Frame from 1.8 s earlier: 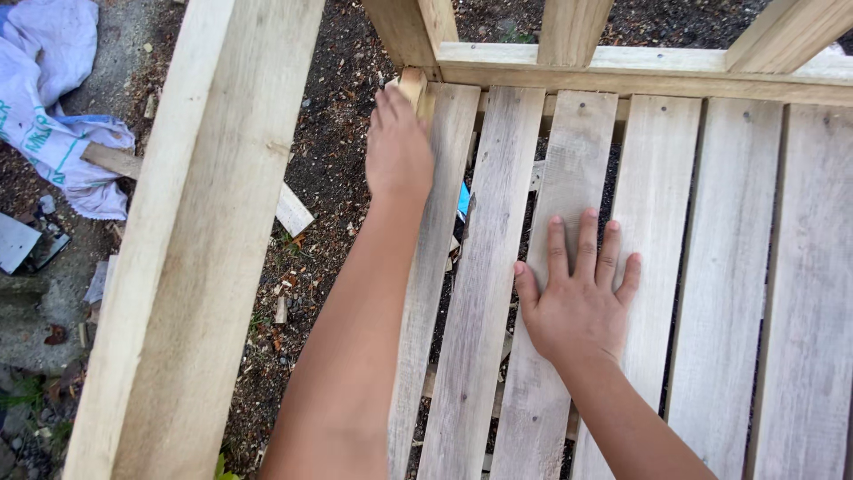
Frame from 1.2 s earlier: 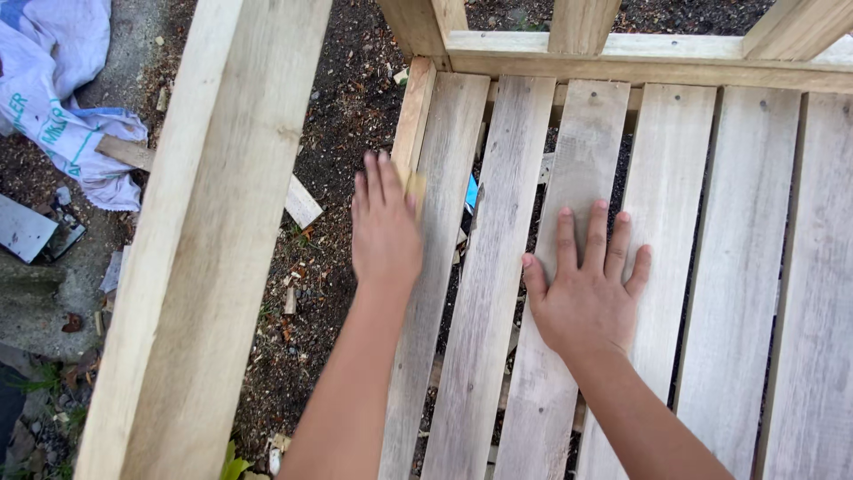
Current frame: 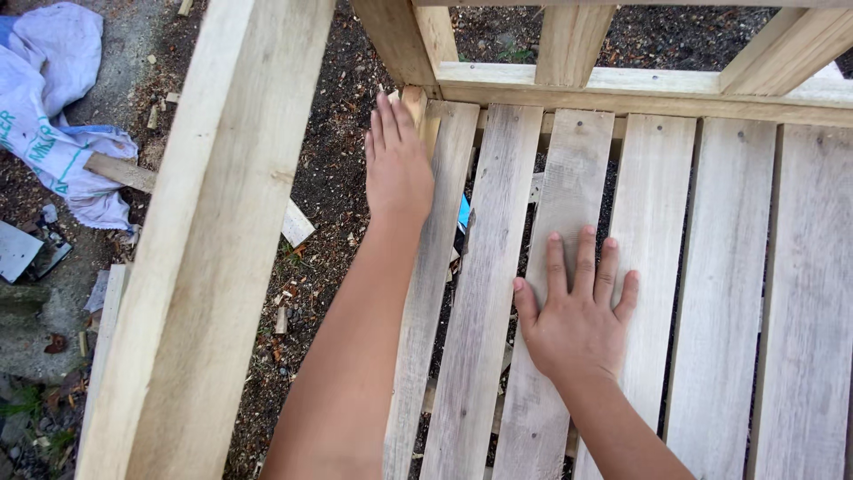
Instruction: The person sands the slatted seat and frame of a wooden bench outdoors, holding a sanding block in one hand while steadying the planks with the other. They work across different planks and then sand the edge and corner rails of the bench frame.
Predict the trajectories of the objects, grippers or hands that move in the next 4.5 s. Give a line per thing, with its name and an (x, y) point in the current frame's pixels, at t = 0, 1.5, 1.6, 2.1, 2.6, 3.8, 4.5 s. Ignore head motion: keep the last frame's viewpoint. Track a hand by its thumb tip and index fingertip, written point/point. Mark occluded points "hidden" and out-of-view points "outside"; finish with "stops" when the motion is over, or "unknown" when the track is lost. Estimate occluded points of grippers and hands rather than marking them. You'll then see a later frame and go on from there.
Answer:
folded tan sandpaper: (424, 131) (409, 180) (420, 129) (382, 291) (423, 128) (415, 185) (421, 142)
left hand: (414, 143)/(392, 99) (410, 185)/(377, 155) (420, 140)/(388, 105) (384, 302)/(354, 267) (424, 140)/(392, 100) (413, 196)/(384, 157) (419, 153)/(391, 118)

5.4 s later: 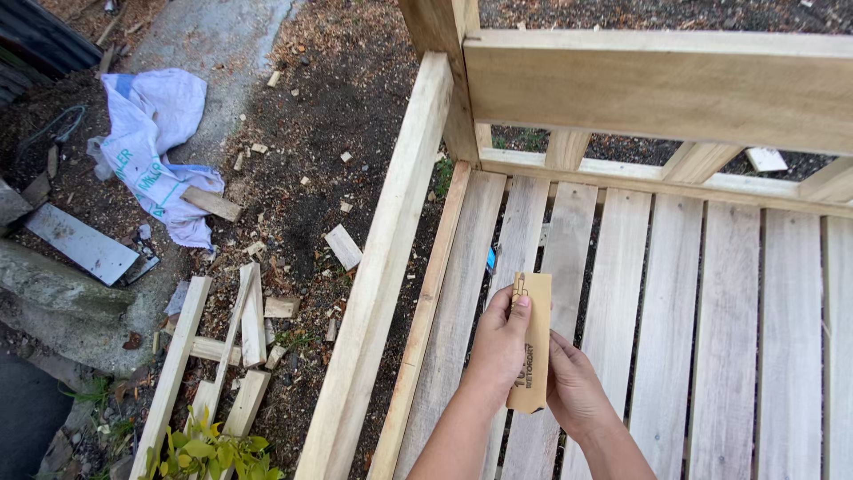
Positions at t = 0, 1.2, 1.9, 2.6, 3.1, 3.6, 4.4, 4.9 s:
folded tan sandpaper: (530, 341) (425, 228) (434, 148) (432, 254) (434, 255) (453, 254) (466, 150) (463, 142)
left hand: (523, 296)/(533, 290) (357, 258)/(355, 242) (355, 279)/(349, 261) (369, 280)/(354, 261) (372, 281)/(347, 258) (381, 286)/(349, 256) (382, 279)/(344, 257) (369, 274)/(336, 259)
right hand: (549, 333)/(528, 324) (454, 274)/(414, 212) (467, 193)/(422, 137) (437, 276)/(398, 224) (421, 284)/(393, 231) (420, 286)/(389, 243) (446, 167)/(429, 120) (452, 162)/(424, 111)

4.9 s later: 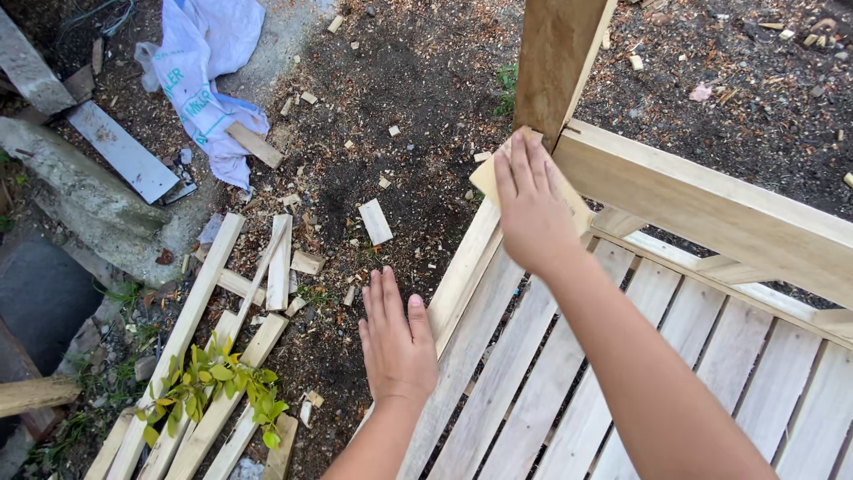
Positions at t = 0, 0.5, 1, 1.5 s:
folded tan sandpaper: (530, 191) (523, 195) (534, 227) (519, 260)
left hand: (415, 296)/(384, 268) (423, 297)/(397, 271) (438, 302)/(418, 277) (434, 297)/(413, 271)
right hand: (514, 204)/(502, 150) (508, 211)/(502, 158) (518, 232)/(508, 178) (504, 278)/(488, 226)

